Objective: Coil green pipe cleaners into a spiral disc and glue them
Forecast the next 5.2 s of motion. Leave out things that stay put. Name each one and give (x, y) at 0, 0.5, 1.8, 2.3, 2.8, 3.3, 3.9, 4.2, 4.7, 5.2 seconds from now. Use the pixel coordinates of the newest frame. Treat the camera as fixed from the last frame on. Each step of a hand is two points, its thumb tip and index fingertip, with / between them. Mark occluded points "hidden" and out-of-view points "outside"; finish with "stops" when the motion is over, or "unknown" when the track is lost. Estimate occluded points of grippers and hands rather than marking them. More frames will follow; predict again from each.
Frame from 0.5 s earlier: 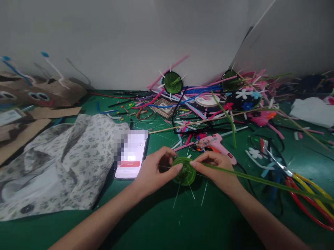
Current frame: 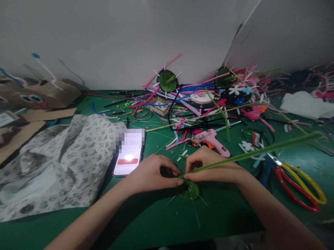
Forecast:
green pipe cleaner spiral disc with long tail: (188, 187) (182, 178) (183, 172) stops
pink hot glue gun: (209, 139) (209, 139) (196, 144) (196, 144) (195, 144) (201, 140) stops
left hand: (183, 184)/(183, 178) (179, 173)/(171, 177) (178, 167)/(171, 173) (179, 167)/(171, 173) (179, 167)/(171, 173) (178, 167)/(170, 173) (178, 168)/(169, 174) (178, 167)/(171, 172) (178, 167)/(174, 169) (178, 167)/(175, 164)
right hand: (189, 177)/(190, 179) (191, 140)/(191, 143) (202, 151)/(200, 141) (202, 151)/(200, 141) (202, 151)/(199, 142) (203, 147)/(207, 137) (178, 144)/(178, 132) (179, 142)/(180, 140) (199, 164)/(198, 163) (199, 177)/(194, 166)

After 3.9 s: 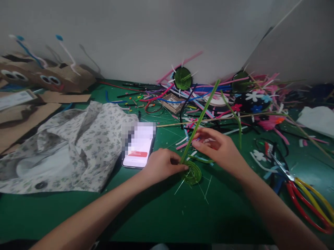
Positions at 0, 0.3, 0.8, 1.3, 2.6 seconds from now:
left hand: (188, 167)/(177, 172) (188, 167)/(179, 170) (188, 166)/(182, 168) (187, 166)/(184, 163) (188, 166)/(188, 162)
right hand: (194, 143)/(193, 132) (193, 142)/(193, 139) (211, 166)/(209, 165) (210, 179)/(205, 168) (203, 187)/(200, 178)

